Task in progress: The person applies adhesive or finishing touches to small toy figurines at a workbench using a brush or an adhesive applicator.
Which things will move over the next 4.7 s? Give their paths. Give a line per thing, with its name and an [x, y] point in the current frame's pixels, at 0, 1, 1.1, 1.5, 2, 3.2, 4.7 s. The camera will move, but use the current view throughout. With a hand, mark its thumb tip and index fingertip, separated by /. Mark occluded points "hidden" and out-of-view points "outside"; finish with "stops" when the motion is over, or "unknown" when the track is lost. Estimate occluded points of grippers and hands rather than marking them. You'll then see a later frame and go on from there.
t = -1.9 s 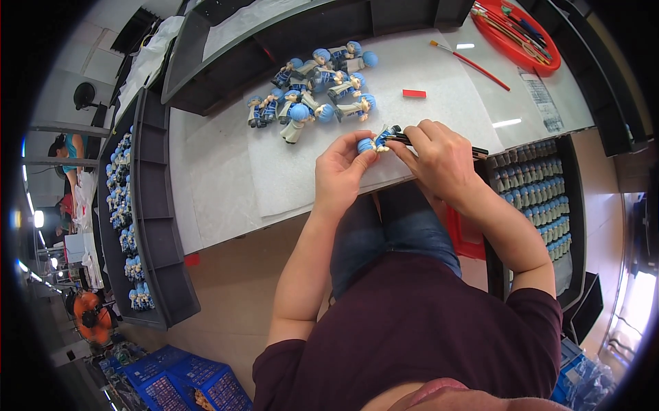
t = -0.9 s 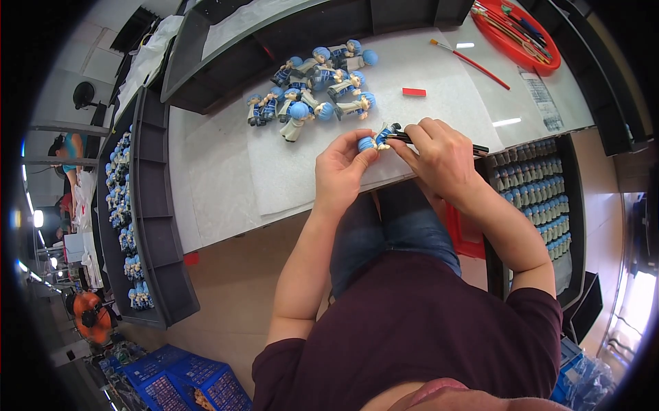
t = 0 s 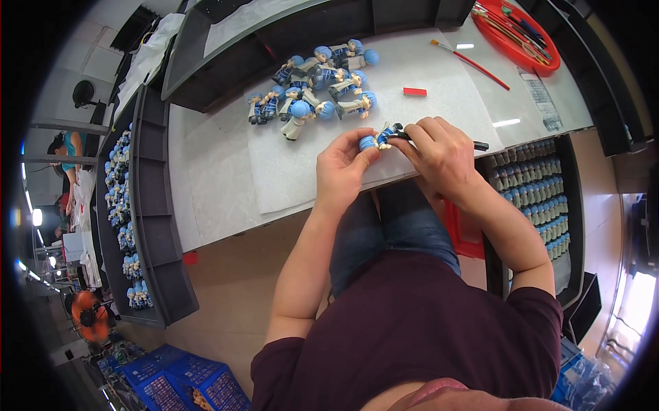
black craft knife: [438, 141] [438, 144] [438, 144] [437, 144] hidden [436, 144] [415, 125]

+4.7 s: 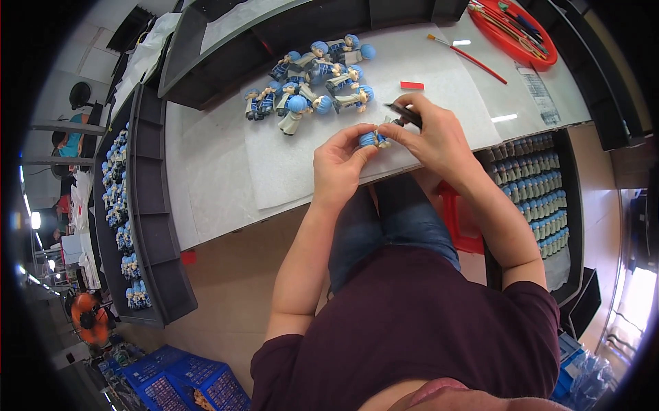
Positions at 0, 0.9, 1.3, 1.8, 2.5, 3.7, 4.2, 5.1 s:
blue-haired toy figurine: [379, 137] [378, 130] [375, 130] [375, 132] [380, 134] [378, 137] [373, 134] [529, 141]
black craft knife: [414, 117] [498, 99] [492, 95] stops
red-handled paintbrush: [468, 59] [468, 59] [466, 49] [465, 115] [430, 168] [477, 54] stops
right hand: [387, 126]/[404, 105] [478, 81]/[480, 69] [468, 51]/[463, 44] [466, 96]/[467, 62] [394, 152]/[392, 143] [468, 51]/[463, 44] [446, 84]/[438, 71] [525, 153]/[539, 141]

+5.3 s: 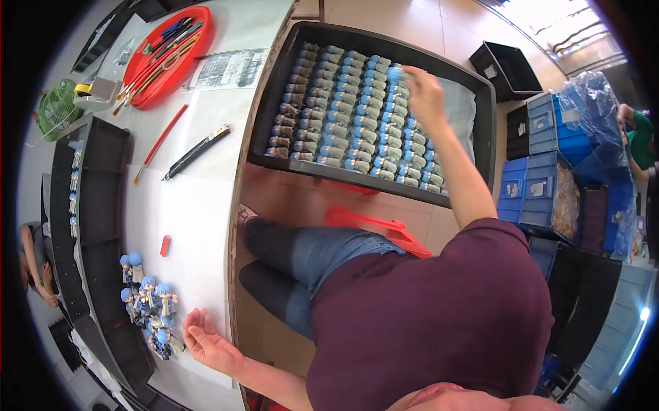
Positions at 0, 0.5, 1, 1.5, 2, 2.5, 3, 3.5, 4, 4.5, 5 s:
small red sanding block: [165, 246] [165, 246] [165, 246] [165, 246] [165, 246] [165, 246] [165, 246] [165, 246] [165, 246] [166, 234] [167, 266]
blue-haired toy figurine: hidden hidden [166, 295] [175, 303] [189, 312] [189, 311] [188, 309] [185, 303] [187, 308] [193, 308] [196, 300]
left hand: [189, 327]/[189, 315] [194, 321]/[193, 312] [180, 305]/[163, 302] [182, 307]/[164, 304] [179, 337]/[169, 322] [182, 337]/[172, 324] [185, 331]/[171, 322] [183, 331]/[174, 320] [182, 332]/[175, 323] [191, 327]/[177, 320] [205, 312]/[196, 318]
right hand: [408, 82]/[404, 69] [442, 115]/[440, 108] [358, 64]/[355, 48] [182, 297]/[160, 288] [202, 321]/[185, 312] [199, 316]/[184, 311] [193, 317]/[180, 313] [182, 301]/[182, 306] [185, 306]/[183, 310] [164, 231]/[149, 227] [161, 269]/[162, 258]

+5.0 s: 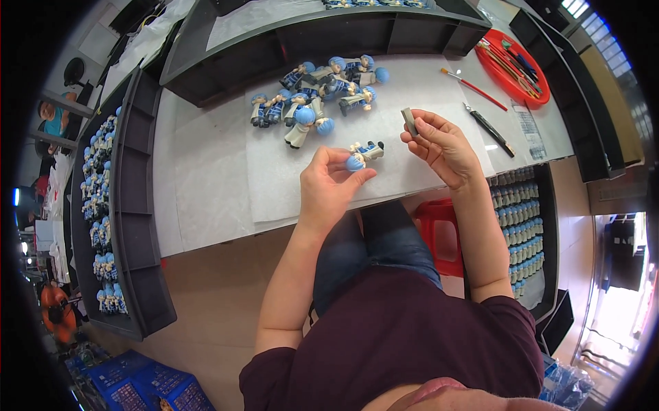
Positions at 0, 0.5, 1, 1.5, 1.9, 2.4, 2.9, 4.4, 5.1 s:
small red sanding block: [410, 122] [383, 151] [368, 153] [364, 157] [365, 158] [421, 123] stops
blue-haired toy figurine: [364, 155] [366, 159] [365, 160] [364, 162] [363, 164] [368, 158] [357, 158] [360, 159] [536, 280]
left hand: [370, 171]/[349, 160] [375, 178]/[355, 167] [374, 178]/[353, 169] [373, 180]/[353, 171] [374, 179]/[352, 172] [369, 175]/[352, 165] [348, 161]/[343, 134] [347, 164]/[342, 131] [309, 158]/[311, 142]
right hand: [418, 119]/[408, 114] [386, 150]/[387, 139] [381, 151]/[388, 144] [376, 155]/[382, 152] [382, 152]/[386, 149] [425, 116]/[432, 111] [379, 163]/[368, 145] [370, 174]/[373, 150] [531, 275]/[536, 274]

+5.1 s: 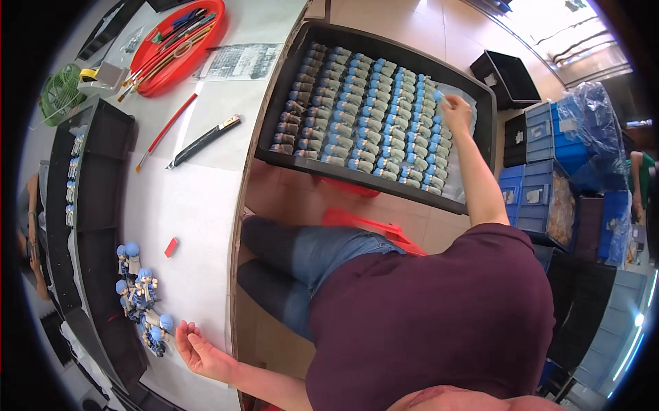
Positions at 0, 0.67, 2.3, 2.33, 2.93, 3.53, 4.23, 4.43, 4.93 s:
left hand: [189, 335]/[178, 326] [196, 327]/[186, 322] [180, 328]/[173, 317] [180, 328]/[173, 317] [176, 330]/[174, 319] [178, 329]/[171, 315] [178, 328]/[168, 318] [180, 327]/[169, 317] [186, 325]/[169, 317]
right hand: [435, 104]/[438, 96] [439, 103]/[438, 94] [203, 316]/[184, 308] [203, 316]/[185, 309] [206, 325]/[181, 307] [206, 312]/[175, 301] [189, 311]/[175, 296] [191, 309]/[176, 296] [200, 304]/[172, 293]

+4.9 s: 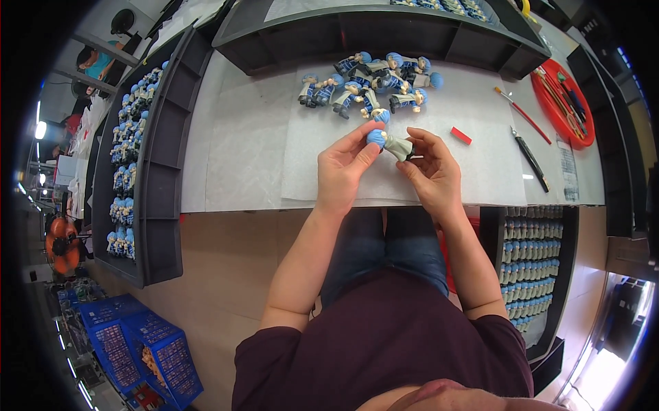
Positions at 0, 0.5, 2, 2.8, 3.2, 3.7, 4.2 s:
blue-haired toy figurine: [374, 106] [374, 106] [374, 106] [375, 147] [378, 154] stops
left hand: [374, 147]/[375, 123] [368, 152]/[372, 126] [383, 154]/[392, 139] [362, 138]/[364, 120] [362, 143]/[368, 128] stops
right hand: [400, 164]/[408, 130] [402, 163]/[406, 144] [548, 310]/[549, 316] [405, 164]/[407, 134] [396, 167]/[393, 144] [392, 171]/[390, 145] [387, 178]/[391, 142]

